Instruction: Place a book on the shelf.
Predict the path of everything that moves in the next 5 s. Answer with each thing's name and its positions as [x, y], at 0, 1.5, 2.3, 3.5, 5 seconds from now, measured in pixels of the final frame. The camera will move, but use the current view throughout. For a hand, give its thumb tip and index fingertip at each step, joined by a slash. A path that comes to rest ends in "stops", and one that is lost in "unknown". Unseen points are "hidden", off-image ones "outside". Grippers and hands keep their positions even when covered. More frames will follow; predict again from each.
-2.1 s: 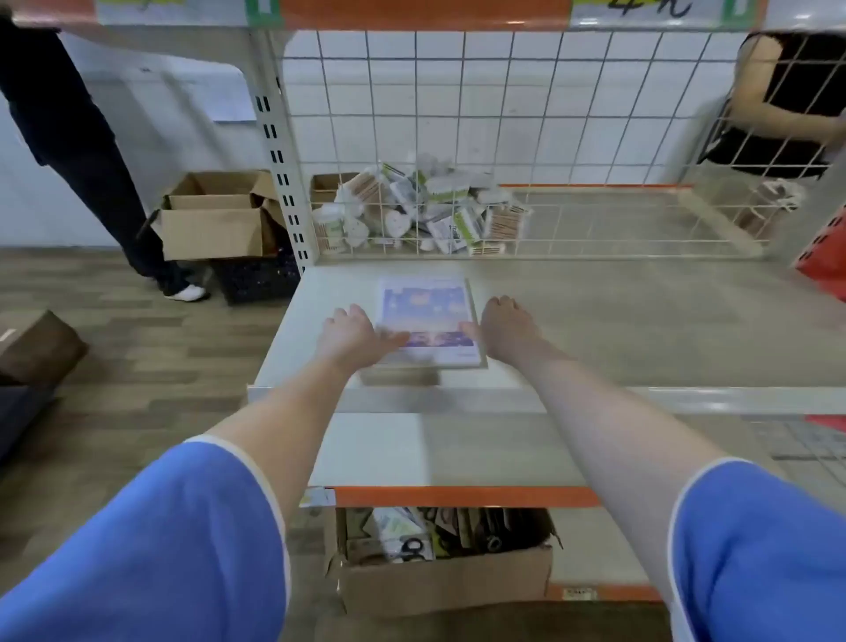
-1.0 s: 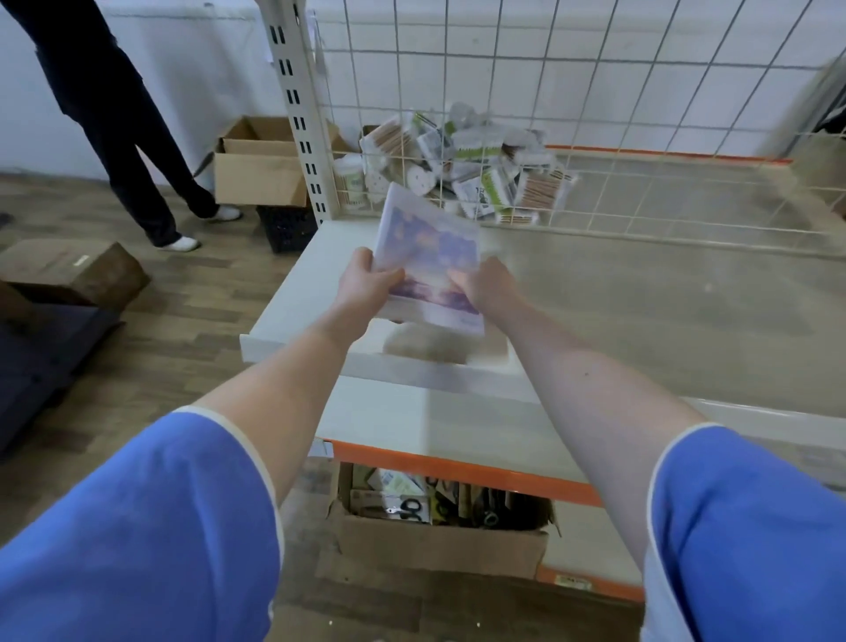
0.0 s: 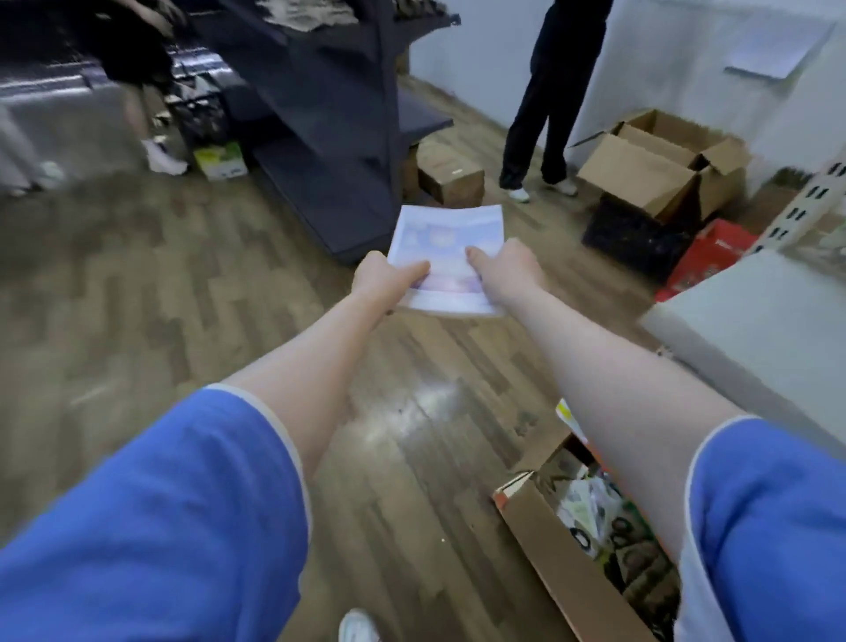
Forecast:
small purple sky-cover notebook: [448, 258] [172, 150] [133, 90] outside outside
left hand: [427, 259]/[399, 267] [152, 144]/[141, 160] [115, 83]/[108, 95] outside/[146, 4] outside
right hand: [472, 244]/[496, 254] [182, 138]/[201, 151] [141, 82]/[154, 92] outside outside

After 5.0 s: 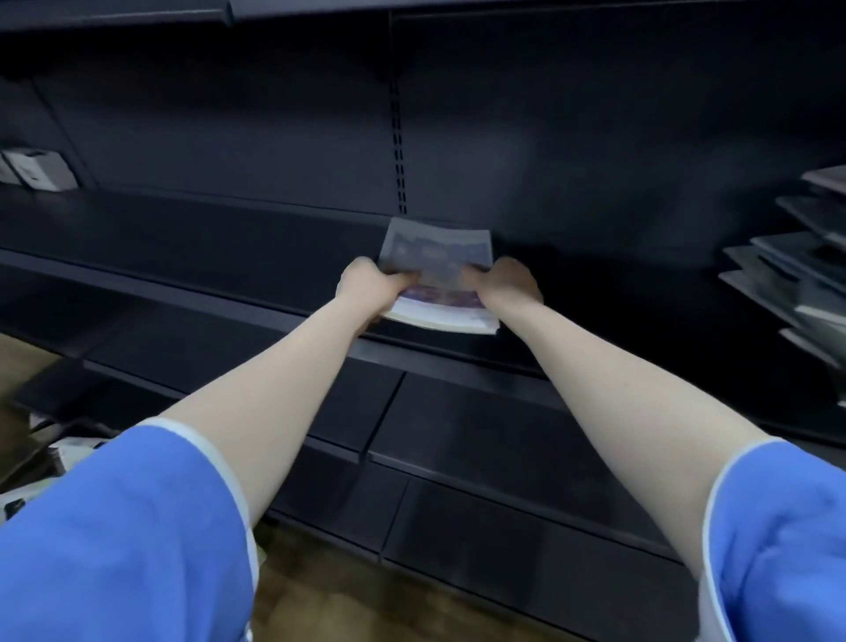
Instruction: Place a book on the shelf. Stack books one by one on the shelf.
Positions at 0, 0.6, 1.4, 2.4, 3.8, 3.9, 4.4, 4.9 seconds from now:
small purple sky-cover notebook: [436, 273] [416, 276] [420, 259] stops
left hand: [420, 268]/[393, 280] [397, 271]/[366, 271] [396, 255]/[385, 253] [436, 248]/[407, 212] [677, 347]/[592, 294] [761, 351]/[655, 317] outside outside
right hand: [464, 260]/[482, 279] [437, 271]/[464, 274] [444, 257]/[459, 259] [488, 257]/[525, 231] outside outside outside outside

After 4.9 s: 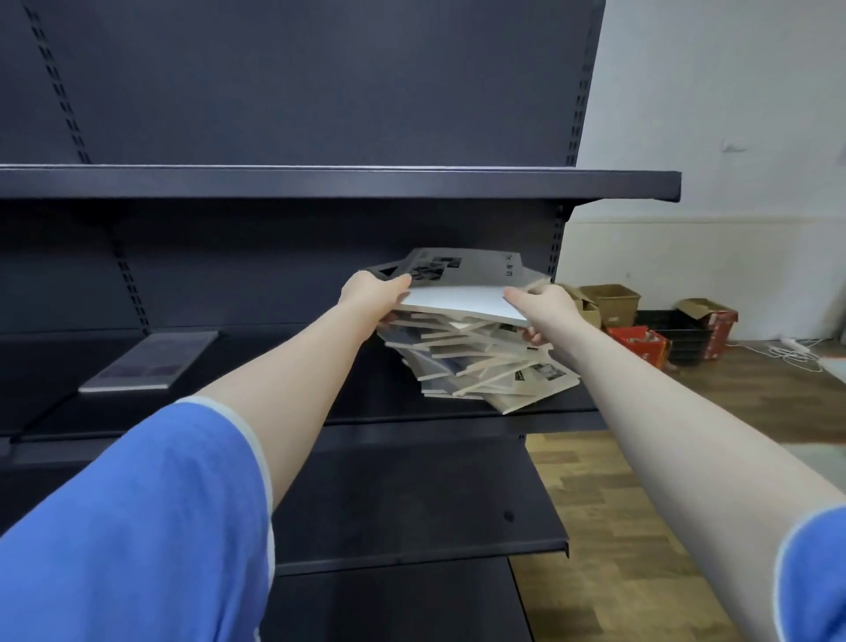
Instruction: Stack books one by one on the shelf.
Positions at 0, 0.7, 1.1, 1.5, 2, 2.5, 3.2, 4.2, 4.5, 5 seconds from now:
large white notebook with photo collage: [463, 281] [449, 287] [402, 305] [289, 326] [228, 381] [244, 384] [250, 366] [252, 363] [248, 369] [248, 369]
left hand: [408, 276]/[396, 296] [408, 303]/[402, 308] [350, 325]/[349, 327] [234, 351]/[234, 352] [175, 397]/[173, 391] [199, 392]/[180, 399] [201, 378]/[194, 370] [216, 375]/[201, 370] [207, 355]/[188, 338] [188, 327]/[165, 286]
right hand: [504, 290]/[513, 305] [490, 308]/[499, 312] [446, 302]/[469, 289] [333, 313]/[353, 310] [250, 373]/[274, 372] [273, 376]/[293, 372] [289, 359]/[305, 361] [286, 357]/[301, 364] [291, 350]/[326, 338] [294, 317]/[329, 282]

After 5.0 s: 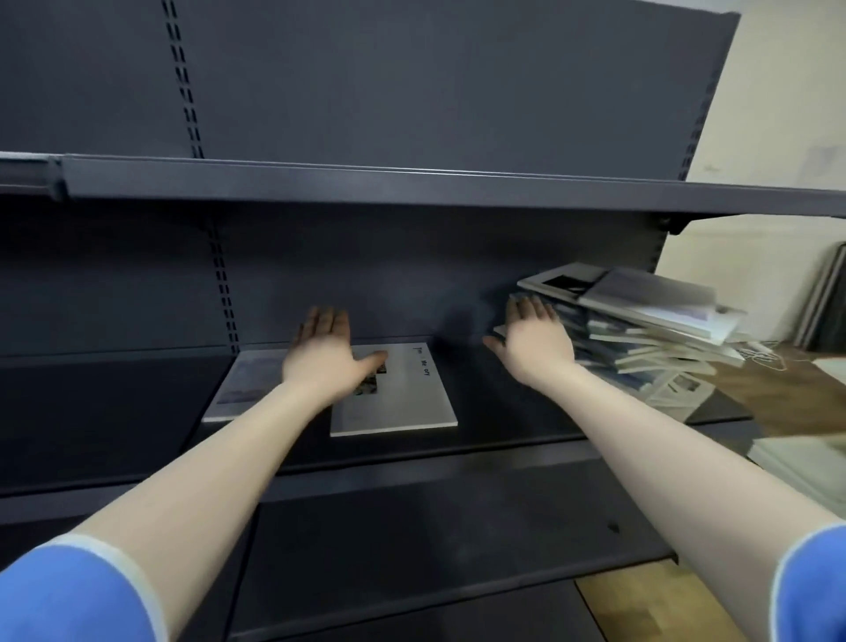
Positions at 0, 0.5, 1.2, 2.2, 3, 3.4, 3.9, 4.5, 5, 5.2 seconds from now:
small purple sky-cover notebook: [650, 295] [650, 295] [633, 300] [624, 301] [581, 301] [449, 332] [337, 375] [277, 398] [271, 395] [271, 387]
left hand: [384, 347]/[339, 301] [518, 311]/[463, 275] [671, 302]/[603, 306] [656, 309]/[636, 314] [599, 309]/[581, 319] [441, 339]/[415, 347] [305, 380]/[287, 388] [248, 398]/[218, 410] [244, 396]/[210, 405] [242, 388]/[213, 399]
right hand: [486, 334]/[515, 296] [630, 300]/[664, 296] [743, 303]/[754, 314] [685, 278]/[681, 296] [614, 279]/[634, 275] [458, 305]/[480, 309] [339, 349]/[380, 338] [284, 390]/[319, 373] [285, 383]/[315, 375] [287, 376]/[312, 373]

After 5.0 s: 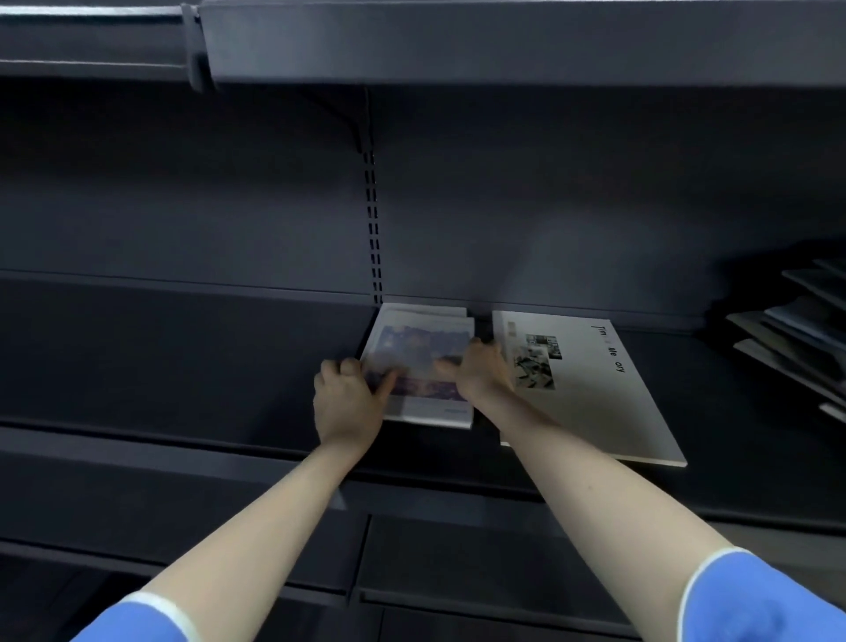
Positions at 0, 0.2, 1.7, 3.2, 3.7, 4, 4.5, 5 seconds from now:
small purple sky-cover notebook: [420, 367] [419, 356] [416, 344] stops
large white Time Memory notebook: outside outside outside outside outside outside [789, 311] [600, 364]
left hand: [395, 369]/[356, 371] [391, 357]/[358, 362] [476, 348]/[409, 291] outside outside outside outside/[832, 343] [589, 387]/[569, 377]
right hand: [437, 356]/[469, 347] [438, 346]/[465, 343] [590, 318]/[629, 282] outside outside outside outside [722, 423]/[720, 415]

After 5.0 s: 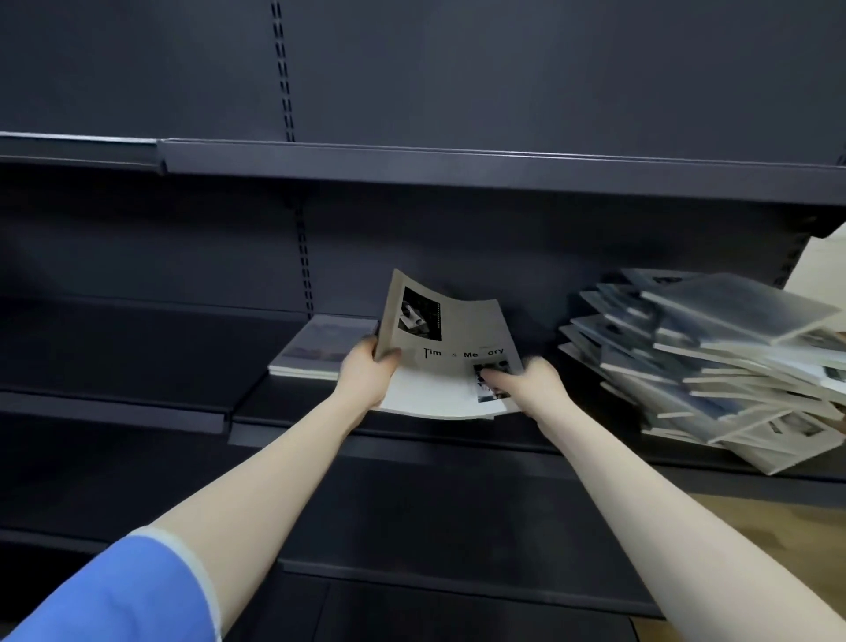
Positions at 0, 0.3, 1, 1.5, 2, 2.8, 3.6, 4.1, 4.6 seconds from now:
large white Time Memory notebook: [447, 352] [432, 383] [429, 379] [431, 362] [431, 360] [454, 357] stops
small bluish frosted-cover notebook: [740, 307] [740, 307] [740, 307] [740, 307] [740, 307] [740, 307] [729, 318] [717, 314] [670, 306]
left hand: [397, 346]/[394, 345] [398, 382]/[384, 382] [371, 384]/[374, 383] [379, 361]/[381, 367] [382, 358]/[380, 366] [484, 291]/[459, 281] [734, 303]/[676, 280] [729, 319]/[689, 297] [690, 300]/[642, 303]
right hand: [481, 371]/[493, 372] [464, 404]/[487, 406] [468, 391]/[500, 398] [477, 374]/[491, 383] [478, 371]/[491, 385] [571, 295]/[600, 273] [803, 324]/outside [811, 336]/[807, 331] [747, 325]/[748, 348]

